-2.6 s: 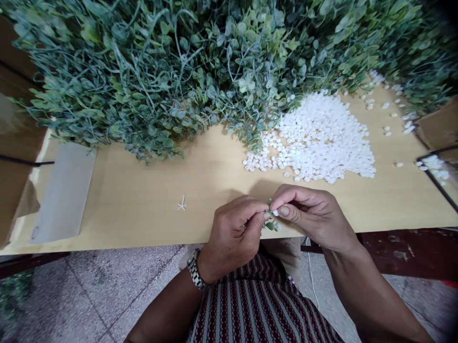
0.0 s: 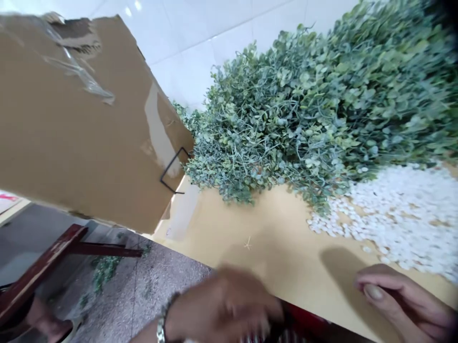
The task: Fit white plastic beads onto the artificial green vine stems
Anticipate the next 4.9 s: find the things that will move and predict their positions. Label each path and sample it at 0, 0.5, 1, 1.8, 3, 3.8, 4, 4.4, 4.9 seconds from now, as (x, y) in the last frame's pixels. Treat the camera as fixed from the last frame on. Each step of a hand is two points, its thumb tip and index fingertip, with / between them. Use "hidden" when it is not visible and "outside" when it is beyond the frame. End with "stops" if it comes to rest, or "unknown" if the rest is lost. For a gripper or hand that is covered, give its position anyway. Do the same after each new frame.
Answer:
green artificial vine sprig: hidden (242, 204) (331, 263) (335, 260) (316, 280) (323, 292) stops
left hand: (264, 267)/(255, 259) (233, 203)/(242, 198) (311, 250)/(304, 253) (339, 255)/(330, 250) (331, 244)/(328, 250) (340, 259)/(342, 259) (346, 263)/(342, 262) (344, 261)/(340, 263) (341, 260)/(337, 261)

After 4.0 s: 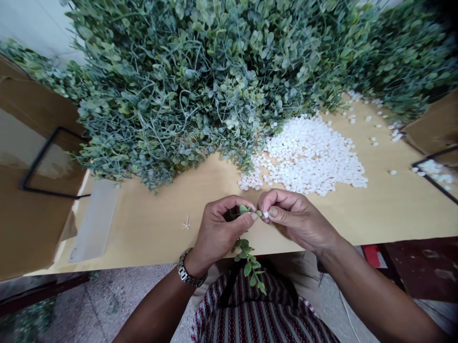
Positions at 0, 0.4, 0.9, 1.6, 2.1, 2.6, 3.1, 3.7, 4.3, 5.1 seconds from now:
green artificial vine sprig: (245, 249) (245, 249) (246, 248) (248, 247) (247, 247) (247, 247) (249, 246) (254, 244) (255, 243) (245, 211)
left hand: (258, 215)/(257, 215) (257, 214)/(255, 216) (256, 214)/(254, 216) (254, 213)/(254, 216) (253, 213)/(254, 216) (252, 214)/(254, 216) (255, 212)/(256, 215) (260, 210)/(258, 214) (260, 212)/(260, 217) (234, 188)/(227, 179)
right hand: (266, 210)/(265, 214) (266, 211)/(265, 215) (264, 211)/(262, 213) (265, 211)/(263, 212) (265, 211)/(263, 213) (264, 211)/(262, 213) (262, 212)/(261, 213) (262, 209)/(262, 212) (260, 210)/(262, 213) (273, 227)/(265, 208)

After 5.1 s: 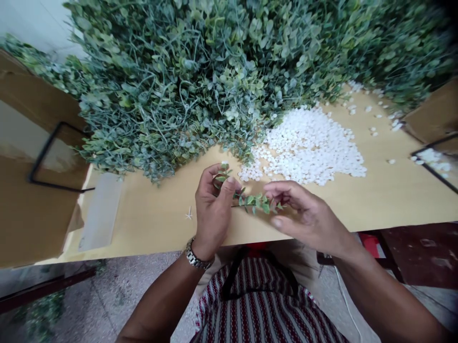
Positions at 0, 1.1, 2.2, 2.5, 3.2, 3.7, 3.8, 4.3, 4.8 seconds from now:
green artificial vine sprig: (245, 198) (251, 204) (247, 195) (247, 198) (257, 205) (255, 208) (255, 208) (253, 209) (249, 208)
white plastic bead: hidden hidden (274, 178) (277, 189) (268, 198) (267, 199) (266, 199) (263, 200) (262, 199)
left hand: (234, 177)/(227, 169) (246, 194)/(250, 200) (247, 197)/(252, 199) (244, 201)/(250, 197) (255, 204)/(257, 204) (257, 203)/(259, 209) (257, 204)/(259, 209) (255, 204)/(258, 211) (254, 204)/(255, 211)
right hand: (272, 213)/(264, 195) (275, 209)/(271, 211) (275, 179)/(267, 175) (275, 190)/(275, 190) (267, 204)/(273, 203) (265, 206)/(270, 204) (265, 206)/(270, 205) (263, 208)/(266, 207) (262, 207)/(262, 207)

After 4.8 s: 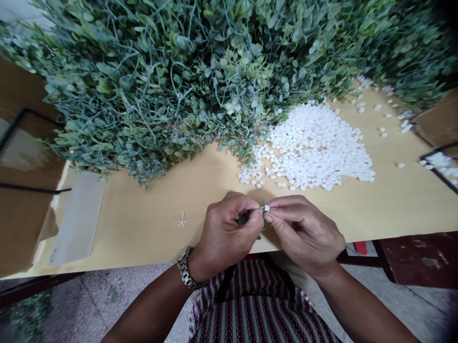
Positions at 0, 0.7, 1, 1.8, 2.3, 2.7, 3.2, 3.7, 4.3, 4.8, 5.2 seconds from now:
green artificial vine sprig: (252, 217) (250, 217) (250, 218) (262, 228) (246, 198) (255, 209) (249, 211) (247, 217) (250, 223) stops
white plastic bead: (267, 208) (265, 207) (264, 207) (267, 219) (266, 203) hidden hidden hidden hidden hidden hidden
white plastic bead: hidden hidden hidden hidden hidden hidden (292, 192) (282, 213) (279, 217) (281, 220) (278, 221)
left hand: (257, 213)/(258, 221) (256, 213)/(260, 221) (256, 213)/(262, 222) (265, 212)/(269, 223) (273, 233)/(288, 219) (264, 223)/(277, 220) (261, 215)/(271, 216) (261, 223)/(269, 210) (265, 224)/(277, 224) stops
right hand: (266, 216)/(267, 219) (266, 218)/(265, 217) (266, 218)/(264, 220) (281, 213)/(274, 190) (277, 220)/(282, 222) (299, 204)/(294, 204) (296, 196)/(292, 199) (276, 220)/(283, 217) (280, 223)/(281, 213) (281, 223)/(285, 218) (278, 224)/(282, 218)

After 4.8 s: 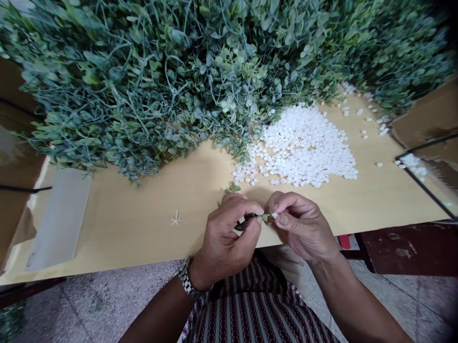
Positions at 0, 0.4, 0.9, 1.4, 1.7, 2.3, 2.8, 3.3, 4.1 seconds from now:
green artificial vine sprig: (245, 219) (246, 219) (246, 219) (246, 220) (245, 222) (246, 221) (247, 223) (239, 199) (237, 198)
white plastic bead: (275, 215) (272, 216) (272, 217) (272, 217) (272, 220) (272, 218) (271, 222) (267, 224) hidden
left hand: (258, 219)/(269, 222) (258, 218)/(269, 221) (258, 219)/(269, 223) (259, 221)/(272, 222) (260, 222)/(274, 224) (262, 221)/(273, 221) (265, 224)/(275, 225) (261, 222)/(272, 226) (260, 226)/(272, 231)
right hand: (275, 218)/(279, 213) (272, 218)/(276, 213) (272, 218)/(274, 213) (272, 219)/(275, 214) (271, 223)/(276, 218) (270, 222)/(276, 218) (268, 224)/(274, 220) (265, 227)/(272, 223) (264, 227)/(272, 221)

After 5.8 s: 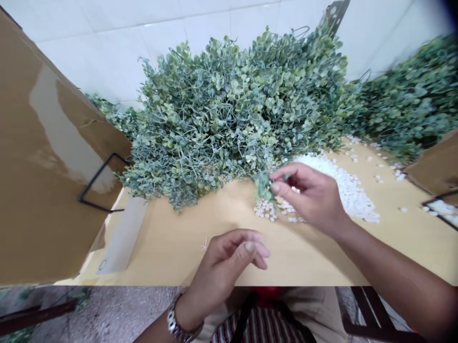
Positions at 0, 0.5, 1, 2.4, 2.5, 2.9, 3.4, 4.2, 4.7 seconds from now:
green artificial vine sprig: (266, 187) (251, 229) (266, 261) (269, 262) (271, 268) (274, 277) (274, 283) (273, 286) (273, 287)
left hand: (257, 244)/(266, 241) (256, 238)/(253, 224) (267, 265)/(273, 254) (258, 238)/(261, 243) (262, 239)/(264, 245) (265, 241)/(267, 250) (264, 241)/(265, 251) (261, 244)/(266, 254) (262, 244)/(267, 255)
right hand: (273, 184)/(270, 180) (267, 278)/(252, 271) (270, 240)/(265, 238) (265, 228)/(268, 232) (265, 231)/(268, 234) (267, 233)/(270, 236) (267, 234)/(270, 239) (269, 240)/(268, 241) (270, 242)/(269, 243)

